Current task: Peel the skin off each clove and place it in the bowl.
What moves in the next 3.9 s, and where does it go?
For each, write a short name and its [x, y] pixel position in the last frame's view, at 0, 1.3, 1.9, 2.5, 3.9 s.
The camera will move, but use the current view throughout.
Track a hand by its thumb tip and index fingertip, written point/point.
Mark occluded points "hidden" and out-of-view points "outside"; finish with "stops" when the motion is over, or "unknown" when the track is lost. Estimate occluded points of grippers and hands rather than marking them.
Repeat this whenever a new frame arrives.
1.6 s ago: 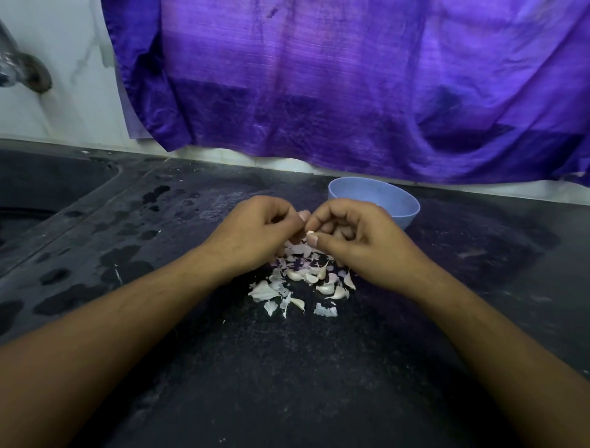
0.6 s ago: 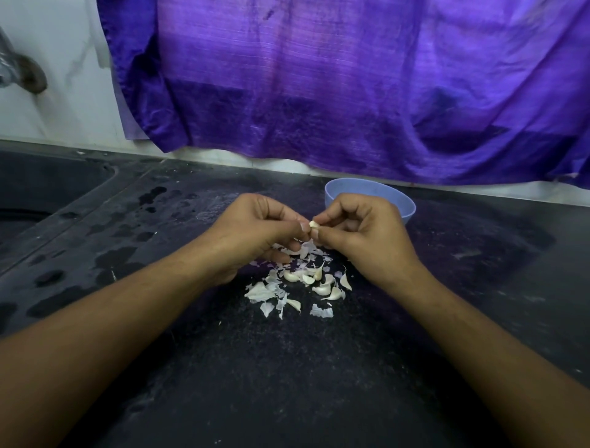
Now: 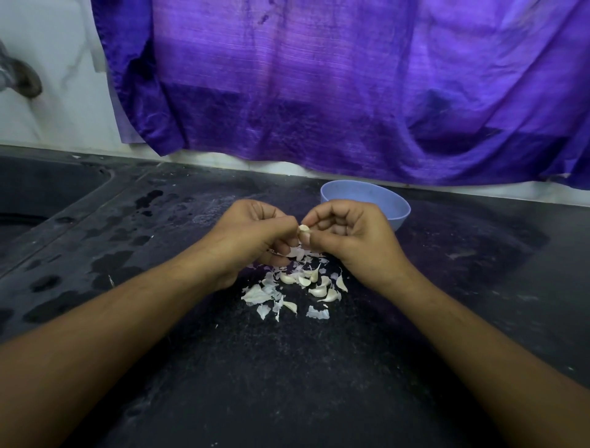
left hand: [294, 233]/[295, 240] [299, 227]/[300, 232] [293, 230]/[292, 235] [295, 227]/[299, 235] [301, 227]/[290, 227]

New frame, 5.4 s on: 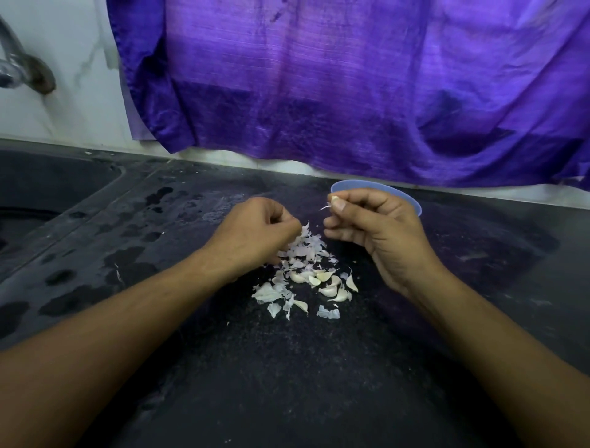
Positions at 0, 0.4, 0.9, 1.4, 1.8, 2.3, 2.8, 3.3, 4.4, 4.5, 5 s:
small garlic clove: [333, 199] [324, 215] [318, 220] [315, 220] [315, 234] [324, 219] [320, 224] [318, 225] [318, 227] [317, 230] [311, 227]
left hand: [295, 224]/[296, 236] [313, 226]/[305, 226] [314, 225]/[311, 230] [313, 224]/[306, 233] [303, 223]/[301, 225] [303, 214]/[303, 224] [309, 231]/[301, 229] [313, 227]/[312, 232] [313, 228]/[310, 235] [311, 233]/[310, 238] [306, 234]/[302, 244]
right hand: [334, 206]/[331, 202] [327, 219]/[325, 214] [323, 226]/[318, 222] [320, 226]/[311, 224] [316, 238]/[313, 243] [326, 222]/[320, 216] [320, 234]/[319, 223] [318, 230]/[320, 222] [318, 233]/[319, 228] [318, 236]/[319, 231] [314, 234]/[314, 228]

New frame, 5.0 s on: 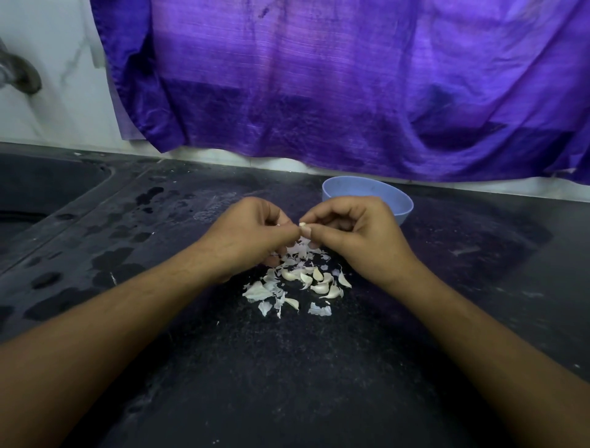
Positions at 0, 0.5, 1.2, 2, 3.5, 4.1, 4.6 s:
small garlic clove: [302, 224] [313, 212] [306, 225] [313, 215] [308, 221] [310, 210] [331, 194]
left hand: [298, 231]/[293, 241] [308, 220]/[298, 222] [305, 225]/[299, 235] [311, 218]/[309, 222] [307, 225]/[295, 238] [297, 217]/[293, 231] [305, 225]/[294, 233]
right hand: [305, 231]/[305, 225] [317, 215]/[316, 210] [310, 228]/[308, 227] [317, 221]/[315, 216] [309, 224]/[307, 216] [315, 216]/[310, 210] [333, 198]/[325, 191]

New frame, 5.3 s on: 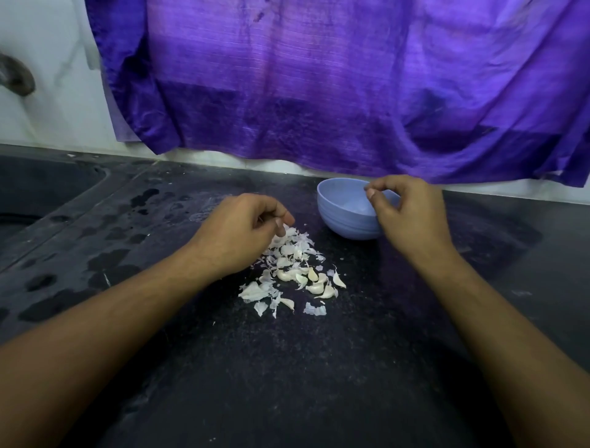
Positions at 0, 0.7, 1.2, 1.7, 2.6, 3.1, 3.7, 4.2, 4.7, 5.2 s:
slender garlic clove: [338, 280] [337, 280] [335, 278] [333, 274] [309, 222] [309, 220] [305, 219] [304, 221] [307, 214] [307, 222]
left hand: [279, 218]/[293, 222] [298, 211]/[274, 236] [301, 220]/[283, 236] [303, 222]/[283, 236] [300, 227]/[307, 232] [298, 224]/[308, 230] [298, 222]/[301, 227] [297, 225]/[301, 230] [297, 209]/[298, 224] [298, 223]/[301, 230]
right hand: [372, 189]/[366, 190] [328, 280]/[334, 267] [338, 280]/[339, 274] [340, 278]/[337, 273] [310, 224]/[311, 221] [309, 223]/[309, 220] [308, 224]/[309, 220] [303, 228]/[306, 221] [308, 218]/[304, 213] [309, 223]/[304, 220]

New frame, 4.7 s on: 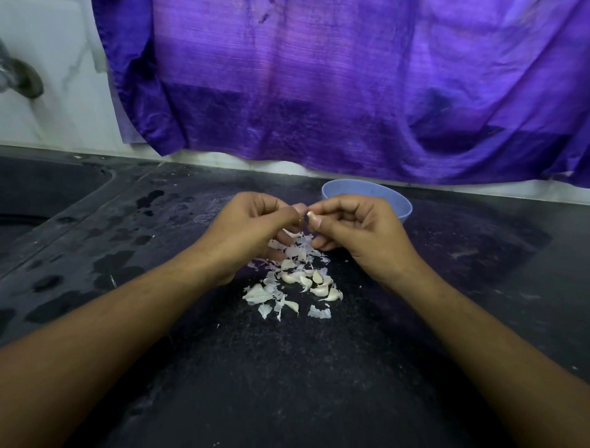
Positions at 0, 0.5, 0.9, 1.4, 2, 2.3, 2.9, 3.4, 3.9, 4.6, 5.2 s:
slender garlic clove: [312, 216] [311, 224] [307, 222] [316, 194] [311, 212] [305, 219] [309, 223] [305, 229] [314, 215] [309, 225] [310, 210]
left hand: [301, 210]/[302, 226] [302, 225]/[306, 232] [300, 223]/[301, 230] [295, 225]/[298, 234] [299, 223]/[289, 222] [291, 220]/[298, 225] [300, 224]/[302, 230] [298, 227]/[298, 236] [300, 211]/[291, 228] [301, 227]/[303, 232] [298, 232]/[301, 240]
right hand: [313, 220]/[308, 214] [313, 225]/[309, 222] [308, 227]/[307, 223] [322, 199]/[311, 197] [313, 220]/[308, 216] [310, 224]/[302, 218] [312, 228]/[303, 221] [303, 234]/[297, 225] [312, 219]/[309, 210] [311, 229]/[309, 224] [311, 219]/[311, 213]

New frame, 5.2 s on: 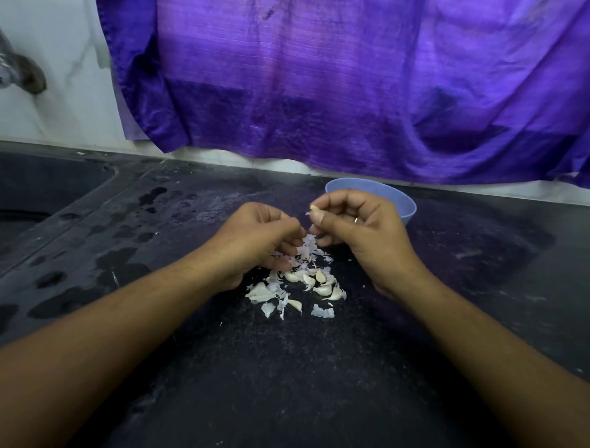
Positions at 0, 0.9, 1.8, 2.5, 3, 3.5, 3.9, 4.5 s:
slender garlic clove: [314, 209] [314, 224] [319, 210] [307, 225] [309, 222] [311, 217] [311, 221] [313, 214]
left hand: [301, 231]/[305, 239] [308, 222]/[307, 229] [285, 217]/[285, 224] [302, 226]/[302, 232] [298, 222]/[298, 226] [311, 226]/[306, 221] [307, 223]/[307, 225] [295, 217]/[297, 223]
right hand: [315, 218]/[315, 211] [310, 230]/[311, 222] [325, 210]/[326, 205] [313, 225]/[312, 223] [316, 223]/[311, 223] [319, 220]/[316, 216] [316, 226]/[315, 224] [316, 222]/[311, 212]

